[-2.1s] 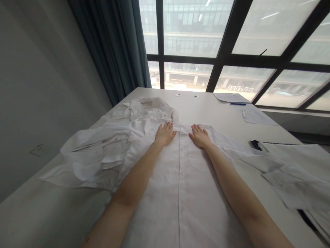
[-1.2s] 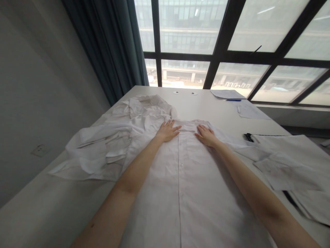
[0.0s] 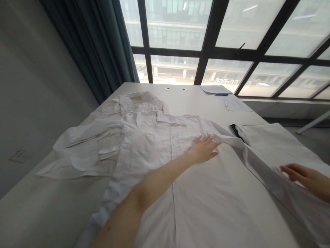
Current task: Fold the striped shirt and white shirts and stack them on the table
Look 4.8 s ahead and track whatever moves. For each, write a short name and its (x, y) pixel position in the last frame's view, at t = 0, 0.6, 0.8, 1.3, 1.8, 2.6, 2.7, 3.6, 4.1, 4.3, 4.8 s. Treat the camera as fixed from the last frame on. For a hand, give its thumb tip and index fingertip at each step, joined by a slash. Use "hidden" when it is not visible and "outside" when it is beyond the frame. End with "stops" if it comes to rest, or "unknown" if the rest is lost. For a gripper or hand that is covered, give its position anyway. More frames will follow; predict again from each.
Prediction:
left hand: (217, 153)/(220, 142) (217, 152)/(216, 147) (217, 152)/(215, 148) (205, 143)/(208, 136) (187, 145)/(187, 137) (125, 121)/(127, 119) (118, 118)/(117, 115) (124, 112)/(123, 109) (113, 128)/(117, 127) (114, 134)/(118, 131) (112, 136)/(118, 129)
right hand: (279, 168)/(281, 171) (285, 139)/(288, 144) (281, 137)/(287, 142) (223, 135)/(218, 131) (219, 135)/(216, 131) (199, 139)/(198, 132) unknown

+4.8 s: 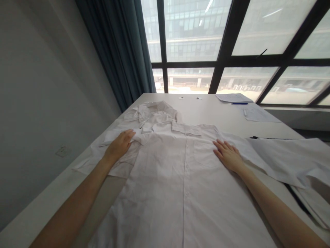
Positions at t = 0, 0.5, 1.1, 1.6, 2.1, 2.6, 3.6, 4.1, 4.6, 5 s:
left hand: (131, 141)/(136, 135) (136, 143)/(141, 143) (147, 123)/(146, 122) (154, 128)/(156, 125) (157, 126)/(157, 124) (155, 120)/(158, 119) (178, 142)/(178, 132) (184, 152)/(186, 144) (188, 146)/(192, 146) (205, 176)/(212, 164)
right hand: (215, 150)/(213, 142) (215, 150)/(214, 142) (216, 151)/(214, 143) (205, 137)/(202, 133) (196, 138)/(195, 132) (195, 140)/(191, 138) (223, 150)/(218, 144) unknown

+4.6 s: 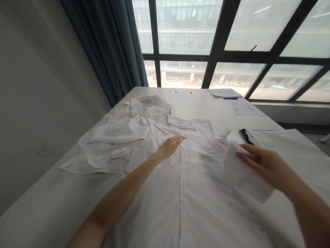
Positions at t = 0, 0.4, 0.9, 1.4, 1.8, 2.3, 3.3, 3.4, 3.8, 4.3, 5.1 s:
left hand: (183, 139)/(187, 140) (199, 167)/(206, 156) (170, 151)/(180, 145) (158, 164)/(158, 160) (149, 159)/(148, 156) (145, 180)/(148, 161) (147, 181)/(155, 174) (150, 185)/(160, 176) (154, 198)/(166, 182) (157, 205)/(171, 191) (163, 221)/(176, 203)
right hand: (227, 159)/(223, 155) (200, 210)/(186, 187) (221, 161)/(214, 153) (221, 151)/(219, 141) (226, 148)/(221, 139) (218, 142)/(218, 142) (210, 145)/(208, 137) (211, 145)/(209, 138) (210, 142)/(210, 133) (200, 132)/(202, 126) (190, 149)/(188, 140)

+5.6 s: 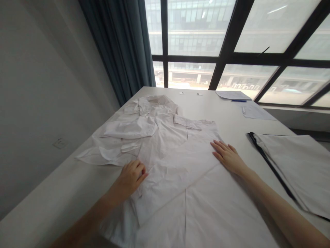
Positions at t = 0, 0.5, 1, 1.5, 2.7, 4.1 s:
left hand: (148, 172)/(145, 174) (149, 179)/(146, 183) (147, 177)/(146, 179) (145, 177)/(144, 177) (175, 180)/(179, 167) (176, 173)/(182, 160)
right hand: (213, 152)/(211, 144) (219, 149)/(216, 141) (232, 149)/(227, 142) (235, 148)/(231, 147) (195, 149)/(191, 142) (206, 132)/(205, 124)

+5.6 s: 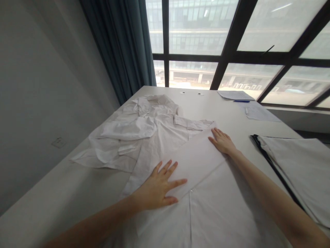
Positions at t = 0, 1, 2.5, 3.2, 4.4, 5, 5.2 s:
left hand: (176, 201)/(186, 181) (171, 194)/(182, 180) (171, 198)/(184, 185) (167, 185)/(178, 183) (108, 137)/(101, 134) (85, 123)/(83, 124) (90, 122)/(92, 125)
right hand: (210, 137)/(212, 130) (186, 167)/(178, 157) (208, 135)/(211, 128) (216, 133)/(211, 130) (210, 166)/(203, 161) stops

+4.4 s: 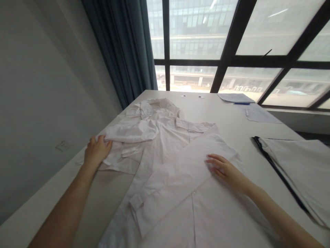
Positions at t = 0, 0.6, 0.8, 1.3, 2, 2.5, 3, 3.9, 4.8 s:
left hand: (112, 140)/(105, 137) (91, 127)/(89, 128) (97, 126)/(99, 128) (168, 137)/(167, 140) (159, 154)/(169, 147) (166, 152)/(166, 153) (155, 145)/(161, 137) (153, 141)/(154, 135) (149, 137)/(150, 135)
right hand: (212, 168)/(205, 163) (213, 168)/(207, 163) (213, 169)/(206, 164) (198, 160)/(193, 151) (207, 156)/(202, 150) (201, 160)/(198, 155) (234, 139)/(232, 137) (248, 153)/(245, 151) (237, 169)/(237, 169)

